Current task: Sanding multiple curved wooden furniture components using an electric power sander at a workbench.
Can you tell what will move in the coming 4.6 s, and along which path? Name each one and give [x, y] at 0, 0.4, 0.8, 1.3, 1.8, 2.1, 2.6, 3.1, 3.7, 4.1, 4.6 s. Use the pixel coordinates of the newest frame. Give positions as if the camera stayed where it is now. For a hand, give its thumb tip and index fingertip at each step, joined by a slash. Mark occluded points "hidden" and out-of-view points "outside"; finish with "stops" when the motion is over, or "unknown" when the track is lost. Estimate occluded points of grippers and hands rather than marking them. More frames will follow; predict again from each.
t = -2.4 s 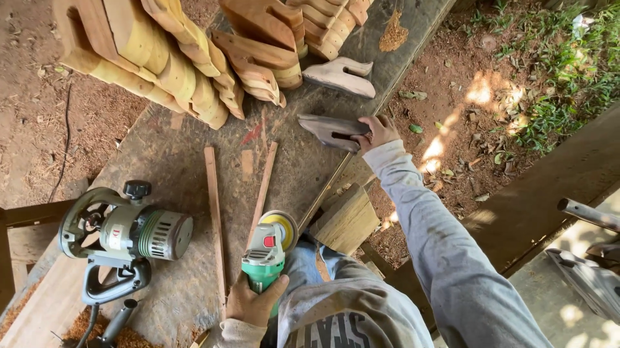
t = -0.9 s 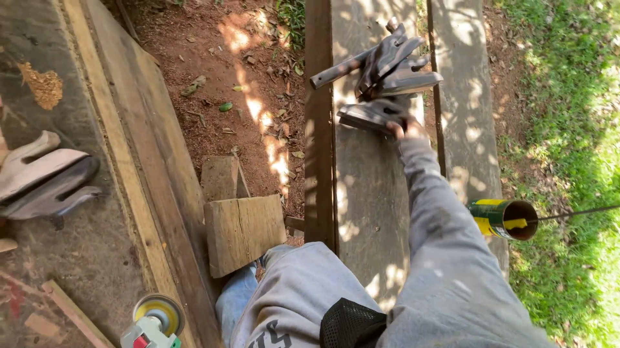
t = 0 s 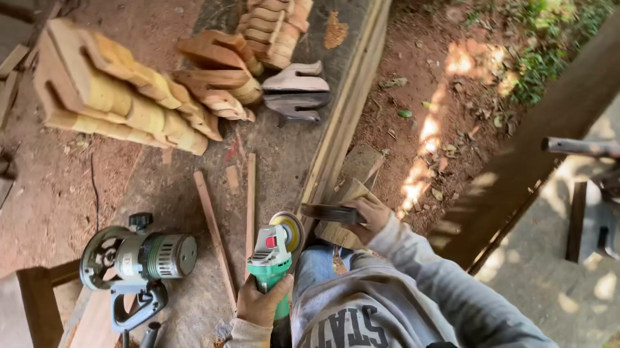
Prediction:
green angle sander with yellow disc: [271, 253] [285, 240] [300, 230] [291, 229] [289, 227] [294, 227] [281, 222] [288, 222] [283, 219] [275, 218] [285, 218]
dark curved slotted wooden piece: [331, 214] [315, 206] [330, 207] [327, 207] [329, 207] [328, 207] [325, 205] [330, 202] stops
left hand: [287, 281]/[277, 270] [301, 274]/[288, 253] [316, 265]/[300, 240] [307, 257]/[285, 244] [306, 256]/[288, 234] [310, 257]/[288, 240] [299, 251]/[284, 235] [304, 250]/[288, 233] [304, 244]/[283, 233] [295, 234]/[275, 234] [306, 241]/[291, 236]
right hand: [346, 226]/[344, 204] [333, 216]/[325, 196] [340, 216]/[326, 196] [335, 214]/[326, 194] [334, 213]/[327, 194] [332, 213]/[325, 194] [334, 215]/[331, 194] [336, 214]/[335, 193] [331, 211]/[335, 195] stops

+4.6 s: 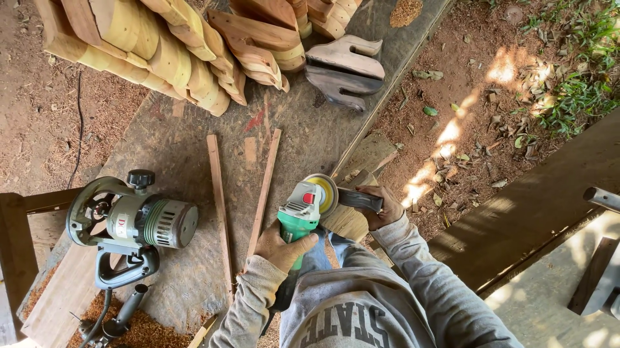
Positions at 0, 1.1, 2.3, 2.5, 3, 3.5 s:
green angle sander with yellow disc: [301, 208] [281, 198] [288, 203] [286, 204] [268, 233] [258, 265]
dark curved slotted wooden piece: [353, 198] [349, 196] [350, 196] [348, 196] [350, 197] [332, 223]
left hand: [321, 238]/[303, 227] [303, 223]/[280, 218] [310, 225]/[287, 217] [310, 223]/[286, 218] [289, 261]/[277, 249] [279, 292]/[265, 280]
right hand: [353, 206]/[360, 192] [352, 204]/[360, 191] [348, 207]/[361, 191] [347, 206]/[361, 190] [365, 221]/[359, 204] [359, 234]/[353, 213]

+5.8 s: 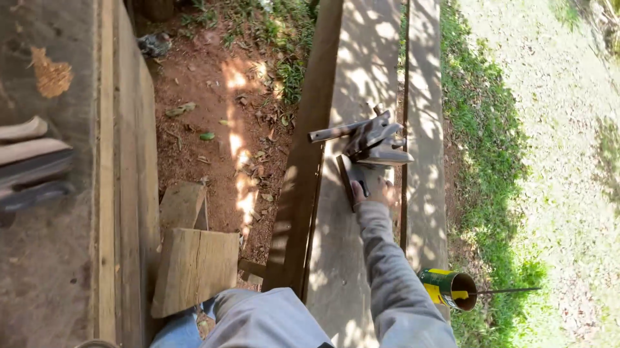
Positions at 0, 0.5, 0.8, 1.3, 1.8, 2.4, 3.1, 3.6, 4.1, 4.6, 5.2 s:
dark curved slotted wooden piece: [353, 181] [348, 181] [334, 194] [133, 321] [127, 331] [121, 335] [136, 323] [129, 329] [133, 325] [126, 328] [119, 331]
right hand: [351, 187]/[377, 179] [338, 198]/[354, 186] [326, 206]/[337, 199] [180, 302]/[158, 290] [163, 313]/[138, 307] [160, 316]/[134, 308] [168, 314]/[144, 302] [173, 309]/[150, 299] [180, 309]/[161, 293] [168, 314]/[158, 299] [171, 311]/[161, 296]

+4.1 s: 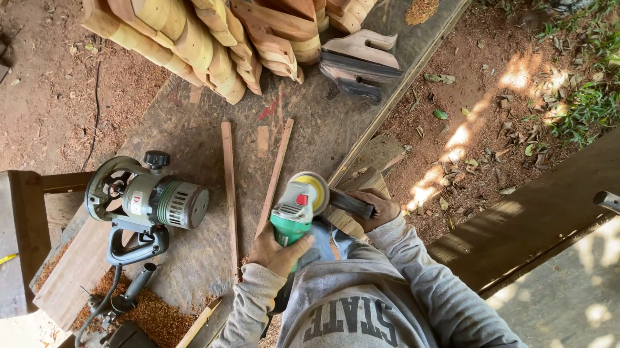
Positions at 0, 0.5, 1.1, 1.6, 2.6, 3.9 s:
green angle sander with yellow disc: [294, 210] [299, 207] [289, 202] [291, 204] [294, 207] [279, 207]
left hand: [314, 241]/[295, 218] [322, 237]/[300, 221] [307, 224]/[282, 216] [310, 227]/[287, 218] [316, 228]/[288, 224] [295, 236]/[280, 221]

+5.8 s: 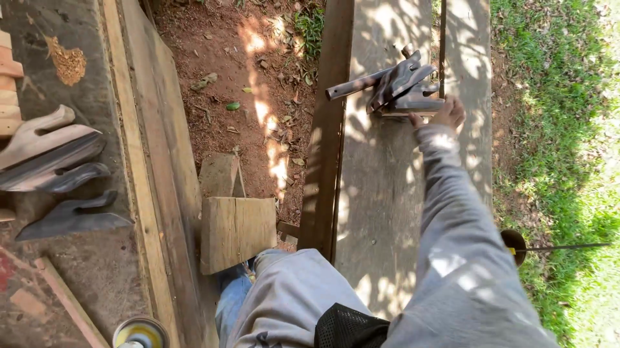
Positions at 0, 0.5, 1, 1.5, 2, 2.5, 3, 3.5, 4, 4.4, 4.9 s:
green angle sander with yellow disc: hidden hidden [152, 343] outside outside [150, 344] outside outside [138, 341] [129, 342] [134, 336]
dark curved slotted wooden piece: [412, 104] [421, 110] [395, 160] [173, 280] [182, 282] [188, 280] [178, 287] [185, 280] [183, 280] [185, 277] [180, 280]
right hand: [411, 118]/[448, 96] [423, 134]/[439, 131] [407, 168]/[399, 174] [205, 277]/[189, 260] [188, 286]/[166, 278] [196, 283]/[168, 277] [189, 288]/[171, 275] [197, 285]/[178, 270] [190, 289]/[178, 272] [195, 283]/[181, 268] [190, 281]/[181, 267]

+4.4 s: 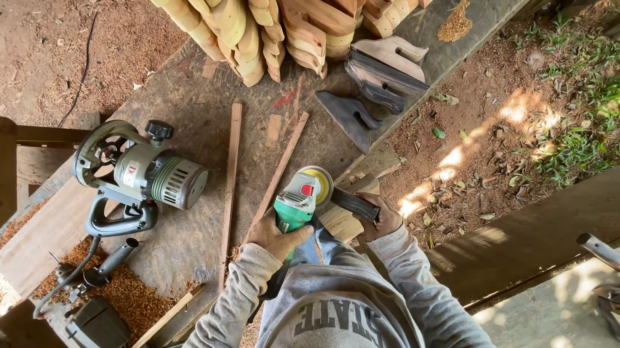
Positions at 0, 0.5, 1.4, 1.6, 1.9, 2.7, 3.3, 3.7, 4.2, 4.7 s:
green angle sander with yellow disc: [297, 198] [292, 194] [295, 199] [289, 195] [284, 194] [283, 200] [316, 212] [307, 204] [281, 199] [286, 206]
left hand: [314, 232]/[293, 219] [307, 225]/[283, 202] [309, 232]/[287, 213] [310, 225]/[287, 214] [304, 222]/[283, 212] [302, 226]/[278, 217] [323, 244]/[304, 221] [319, 234]/[296, 213] [298, 227]/[276, 213] [303, 237]/[285, 218]
right hand: [352, 213]/[359, 196] [356, 210]/[362, 196] [352, 211]/[360, 198] [353, 213]/[362, 198] [356, 214]/[366, 199] [356, 213]/[363, 199] [364, 207]/[361, 197] [351, 213]/[361, 197] [357, 220]/[367, 197] [371, 209]/[367, 200]

